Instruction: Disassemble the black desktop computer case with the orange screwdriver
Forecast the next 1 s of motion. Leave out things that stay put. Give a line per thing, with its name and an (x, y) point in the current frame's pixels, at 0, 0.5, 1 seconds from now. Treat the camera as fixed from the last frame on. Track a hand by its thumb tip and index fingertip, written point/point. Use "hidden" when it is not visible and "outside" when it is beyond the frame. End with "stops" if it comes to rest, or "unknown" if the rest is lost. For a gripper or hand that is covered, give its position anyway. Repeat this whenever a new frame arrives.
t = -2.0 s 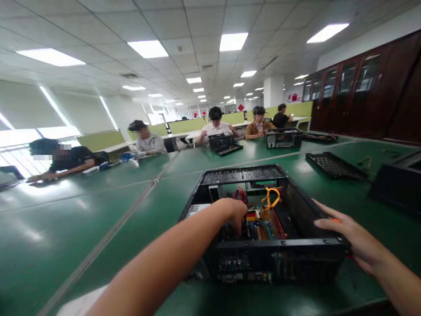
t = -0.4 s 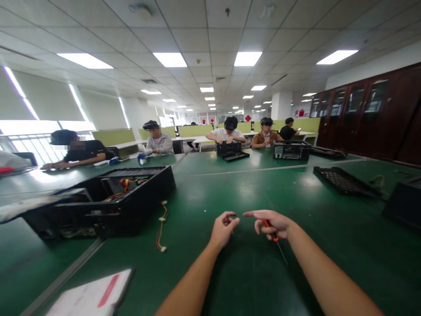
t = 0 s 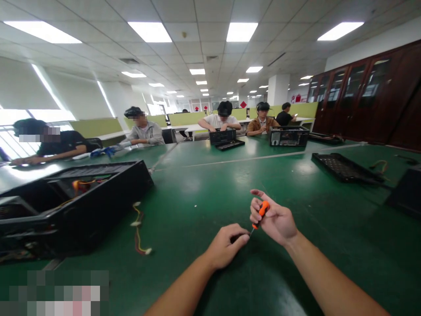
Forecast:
orange and black screwdriver: (259, 218) (241, 220) (236, 228)
left hand: (249, 239)/(252, 238) (234, 221)/(236, 218) (226, 214)/(223, 211)
right hand: (267, 215)/(253, 193) (242, 226)/(237, 222) (239, 238)/(238, 228)

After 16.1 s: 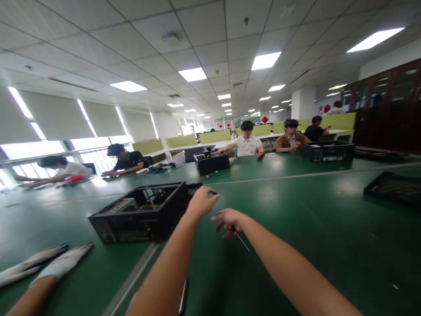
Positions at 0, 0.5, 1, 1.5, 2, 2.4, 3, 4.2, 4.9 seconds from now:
orange and black screwdriver: (237, 234) (293, 246) (275, 238) (272, 235) (274, 236) (281, 244) (282, 250) (277, 243) (279, 244)
left hand: (219, 195)/(218, 195) (287, 252)/(283, 232) (278, 238)/(275, 243) (275, 237)/(269, 226) (275, 235)/(267, 224) (277, 255)/(275, 246) (281, 260)/(275, 253) (276, 243)/(272, 239) (275, 253)/(271, 244)
right hand: (213, 220)/(215, 216) (292, 226)/(292, 228) (283, 241)/(278, 237) (294, 229)/(289, 228) (288, 253)/(286, 252) (301, 237)/(300, 237) (303, 242)/(302, 244) (299, 255)/(298, 256) (299, 239)/(299, 240)

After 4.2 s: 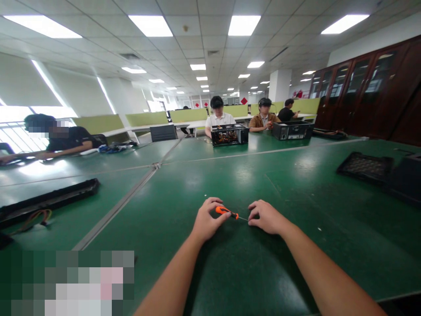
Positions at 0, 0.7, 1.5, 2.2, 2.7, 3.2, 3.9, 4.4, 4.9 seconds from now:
orange and black screwdriver: (230, 214) (233, 215) (232, 214) (234, 218) (234, 217) (231, 217) (232, 217) (254, 214) (404, 179)
black computer case with red circuit board: (406, 178) (406, 178) (406, 178) (406, 178) (406, 178) (406, 178) (406, 178) (406, 178) (302, 204)
left hand: (228, 213)/(225, 210) (229, 223)/(226, 216) (231, 215)/(228, 211) (232, 225)/(230, 220) (232, 222)/(230, 218) (231, 215)/(228, 214) (231, 221)/(230, 216) (253, 224)/(258, 217) (321, 255)/(319, 224)
right hand: (250, 222)/(249, 222) (250, 208)/(250, 209) (250, 221)/(248, 220) (252, 213)/(250, 215) (252, 212)/(250, 213) (251, 221)/(249, 221) (243, 214)/(243, 214) (251, 216)/(241, 203) (389, 182)/(388, 181)

